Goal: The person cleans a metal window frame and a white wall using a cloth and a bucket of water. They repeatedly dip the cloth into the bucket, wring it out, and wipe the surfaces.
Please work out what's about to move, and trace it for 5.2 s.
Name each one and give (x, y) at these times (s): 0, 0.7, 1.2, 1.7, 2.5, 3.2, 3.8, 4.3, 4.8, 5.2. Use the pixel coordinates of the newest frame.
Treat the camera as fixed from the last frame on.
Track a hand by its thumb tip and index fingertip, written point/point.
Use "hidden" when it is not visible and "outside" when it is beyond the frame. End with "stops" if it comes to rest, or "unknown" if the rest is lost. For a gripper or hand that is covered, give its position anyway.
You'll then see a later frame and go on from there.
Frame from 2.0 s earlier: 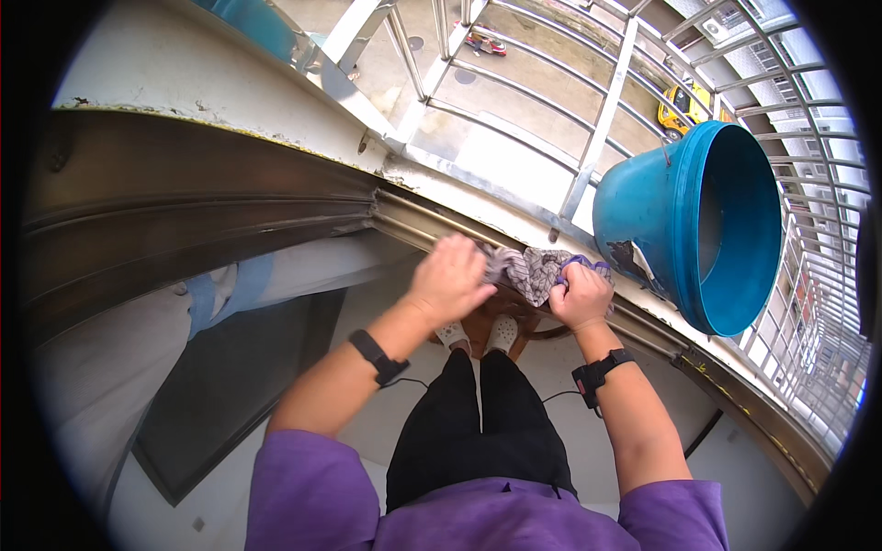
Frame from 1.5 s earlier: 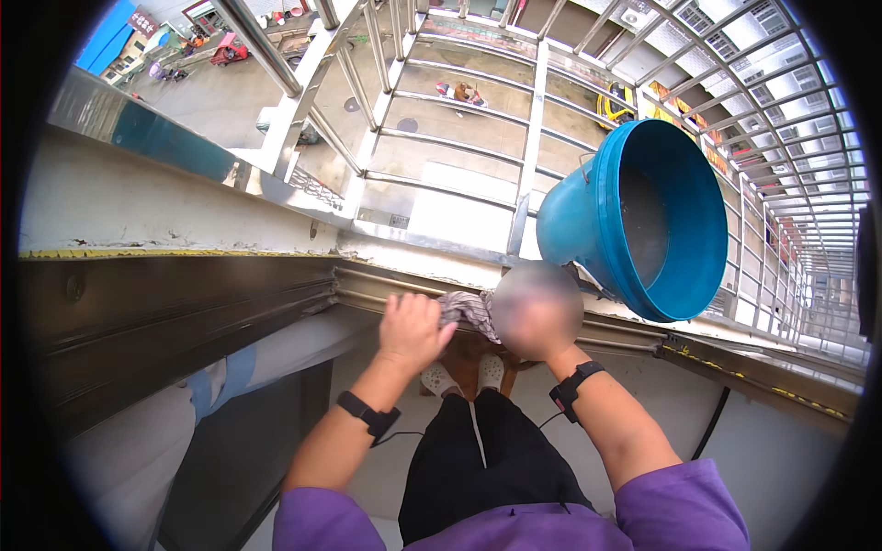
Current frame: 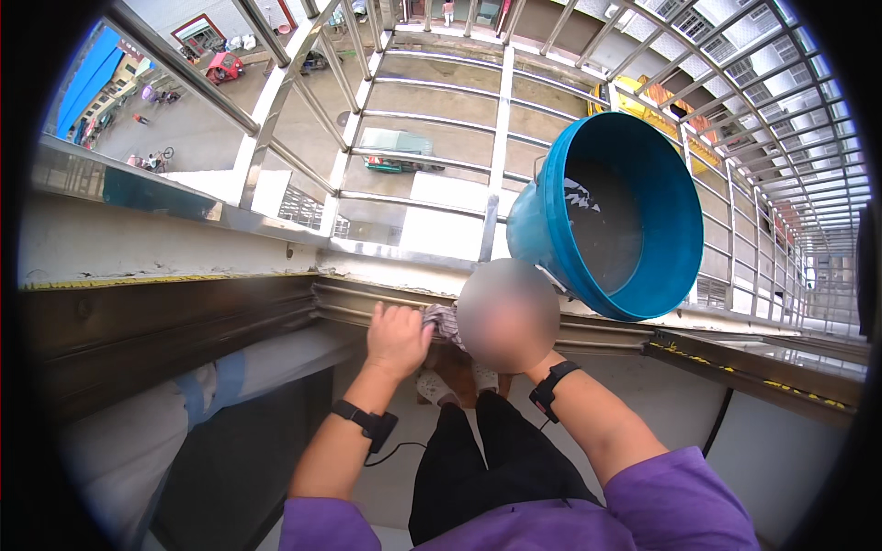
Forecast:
gray striped cloth with purple trim: (444, 324) (429, 317) (465, 330) (469, 361) (438, 315) (422, 315) (415, 312) (426, 313) (431, 306) (408, 305)
left hand: (426, 325)/(411, 321) (392, 316)/(378, 314) (481, 361)/(470, 354) (450, 413)/(442, 404) (414, 315)/(407, 314) (359, 316)/(363, 309) (355, 304)/(349, 288) (356, 298)/(353, 291) (351, 296)/(347, 288) (344, 292)/(337, 285)
right hand: (483, 322)/(482, 310) (482, 321)/(485, 308) (491, 320)/(491, 310) (522, 314)/(519, 313) (490, 304)/(489, 290) (495, 305)/(491, 292) (498, 304)/(493, 293) (507, 309)/(507, 302) (508, 312)/(508, 306) (472, 295)/(475, 292)

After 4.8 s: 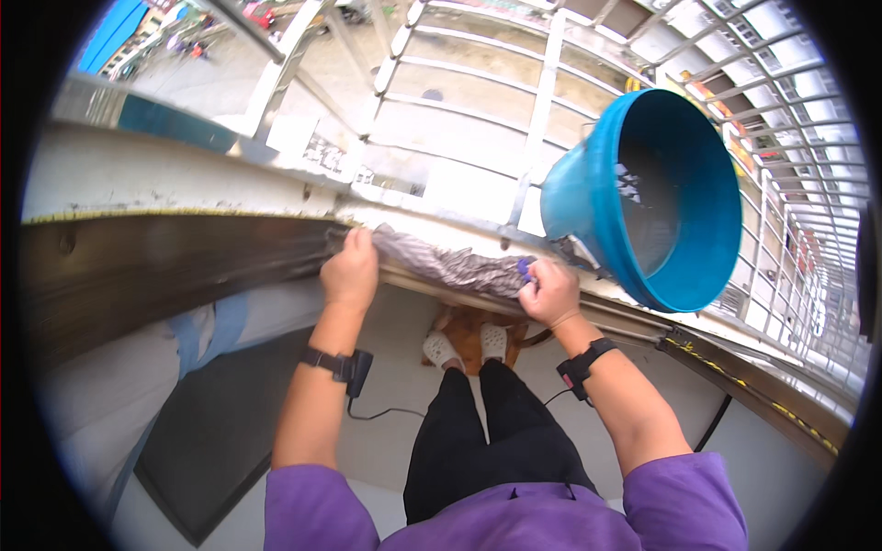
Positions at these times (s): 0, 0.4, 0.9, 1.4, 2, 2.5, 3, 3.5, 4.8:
gray striped cloth with purple trim: (452, 264) (427, 261) (427, 266) (477, 263) (448, 274) (436, 265) (436, 260) (431, 261) (430, 266)
left hand: (368, 245)/(365, 236) (361, 241)/(355, 233) (361, 256)/(358, 247) (436, 393)/(439, 389) (441, 419)/(443, 415) (433, 431)/(435, 426) (430, 432)/(431, 429) (419, 437)/(421, 433) (418, 438)/(420, 433)
right hand: (531, 282)/(533, 275) (498, 259)/(501, 256) (511, 273)/(513, 268) (386, 261)/(365, 240) (384, 241)/(381, 231) (374, 230)/(372, 221) (359, 221)/(365, 217) (361, 220)/(362, 214) (425, 248)/(416, 237)

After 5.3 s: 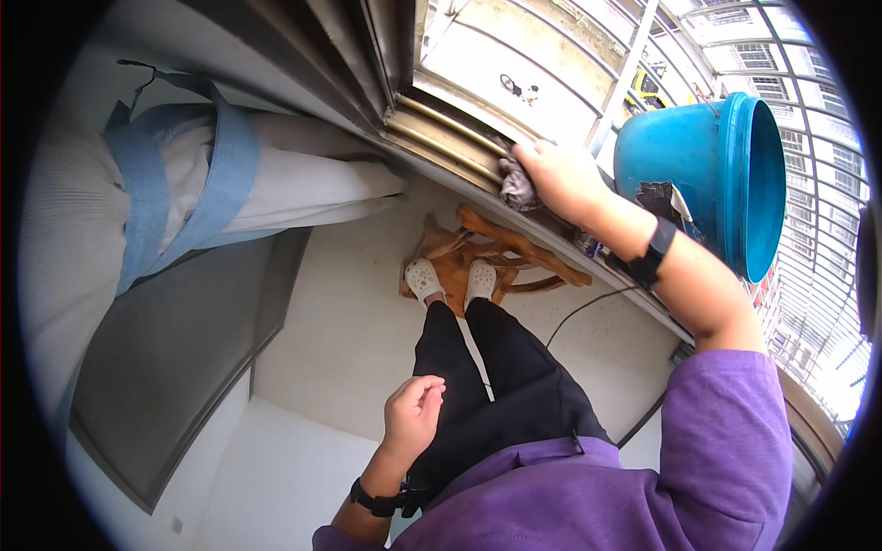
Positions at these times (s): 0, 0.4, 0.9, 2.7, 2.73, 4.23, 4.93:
gray striped cloth with purple trim: (521, 186) (634, 242) hidden (712, 194) (716, 192) (751, 205) (665, 184)
left hand: (433, 388)/(436, 381) (430, 409)/(433, 401) (442, 465)/(448, 458) (670, 174)/(661, 161) (680, 169)/(670, 153) (752, 175)/(746, 159) (607, 158)/(606, 152)
right hand: (527, 164)/(527, 158) (669, 241)/(658, 232) unknown

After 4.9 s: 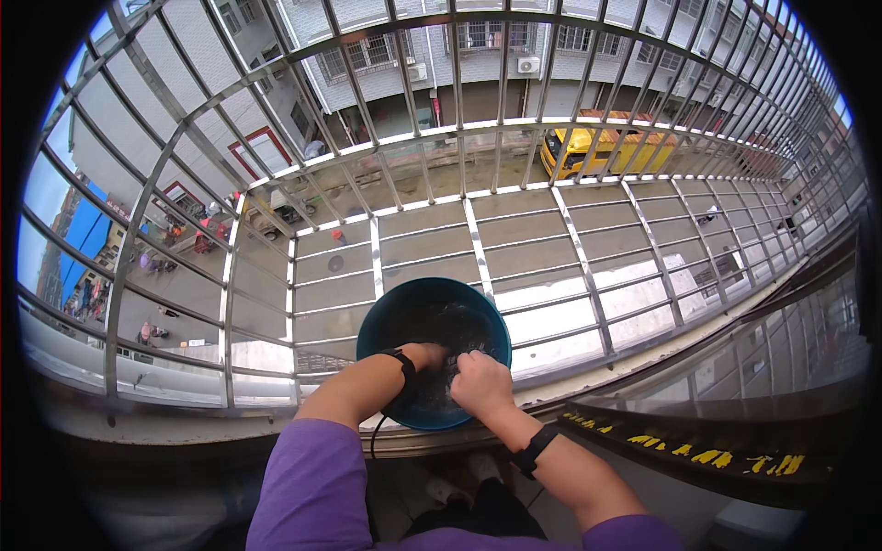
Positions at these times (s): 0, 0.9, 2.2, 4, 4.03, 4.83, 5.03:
gray striped cloth with purple trim: (451, 364) (425, 347) hidden (367, 525) (365, 523) (317, 444) (316, 450)
left hand: (437, 365)/(440, 355) (395, 336)/(404, 334) (429, 326)/(441, 328) (349, 521)/(352, 524) (346, 524)/(346, 529) (324, 448)/(322, 434) (324, 456)/(328, 436)
right hand: (462, 374)/(465, 373) (449, 338)/(435, 337) (409, 357)/(405, 346) (425, 435)/(429, 433) (423, 410)/(427, 406) (460, 376)/(468, 380) (457, 376)/(465, 379)

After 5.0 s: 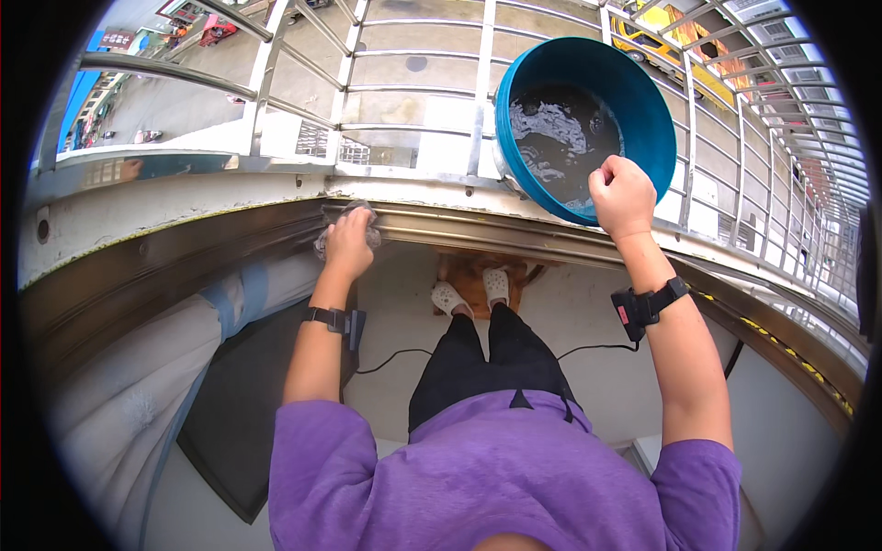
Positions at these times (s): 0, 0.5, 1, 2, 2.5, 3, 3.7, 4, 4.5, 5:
gray striped cloth with purple trim: (347, 230) (340, 231) (378, 248) (454, 246) (471, 234) (395, 223) (435, 236) (462, 234) (568, 290) (557, 236)
left hand: (356, 239)/(368, 212) (364, 227)/(361, 208) (393, 257)/(404, 251) (454, 237)/(458, 234) (500, 245)/(504, 238) (406, 221)/(414, 211) (439, 249)/(437, 234) (459, 239)/(457, 228) (545, 305)/(558, 275) (525, 253)/(550, 239)
right hand: (602, 171)/(605, 178) (602, 173)/(607, 181) (602, 174)/(606, 181) (603, 171)/(608, 179) (599, 170)/(603, 178) (596, 171)/(600, 177) (604, 174)/(609, 185) (622, 184)/(622, 190) (597, 288)/(592, 273) (608, 247)/(611, 231)

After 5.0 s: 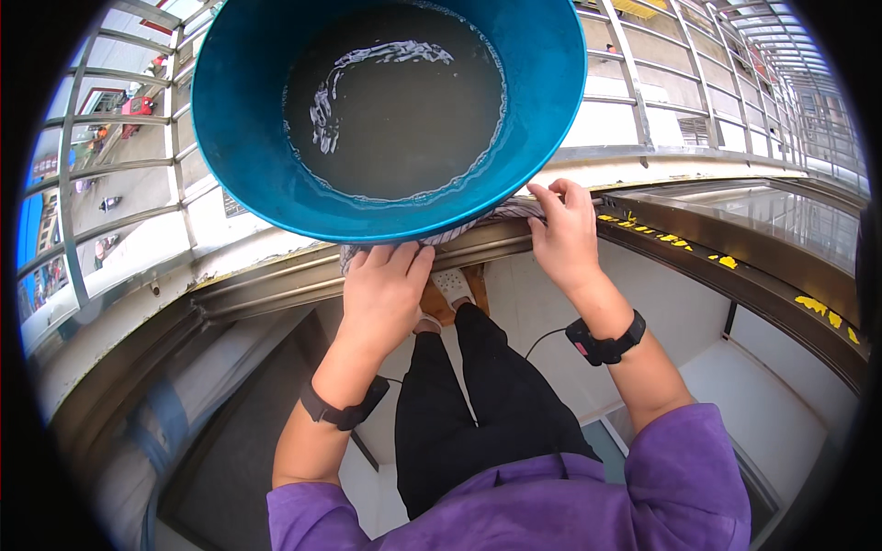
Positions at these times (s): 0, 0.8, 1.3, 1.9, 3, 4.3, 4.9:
gray striped cloth with purple trim: (448, 233) (395, 267) (386, 266) (339, 269) (238, 311) hidden hidden
left hand: (404, 279)/(432, 246) (434, 271)/(444, 229) (431, 258)/(439, 229) (386, 263)/(382, 264) (236, 332)/(239, 325) (221, 302)/(224, 295) (240, 298)/(243, 291)
right hand: (540, 216)/(534, 192) (458, 250)/(467, 225) (461, 250)/(472, 222) (413, 262)/(402, 232) (264, 304)/(248, 281) (325, 233)/(334, 233) (335, 243)/(342, 223)

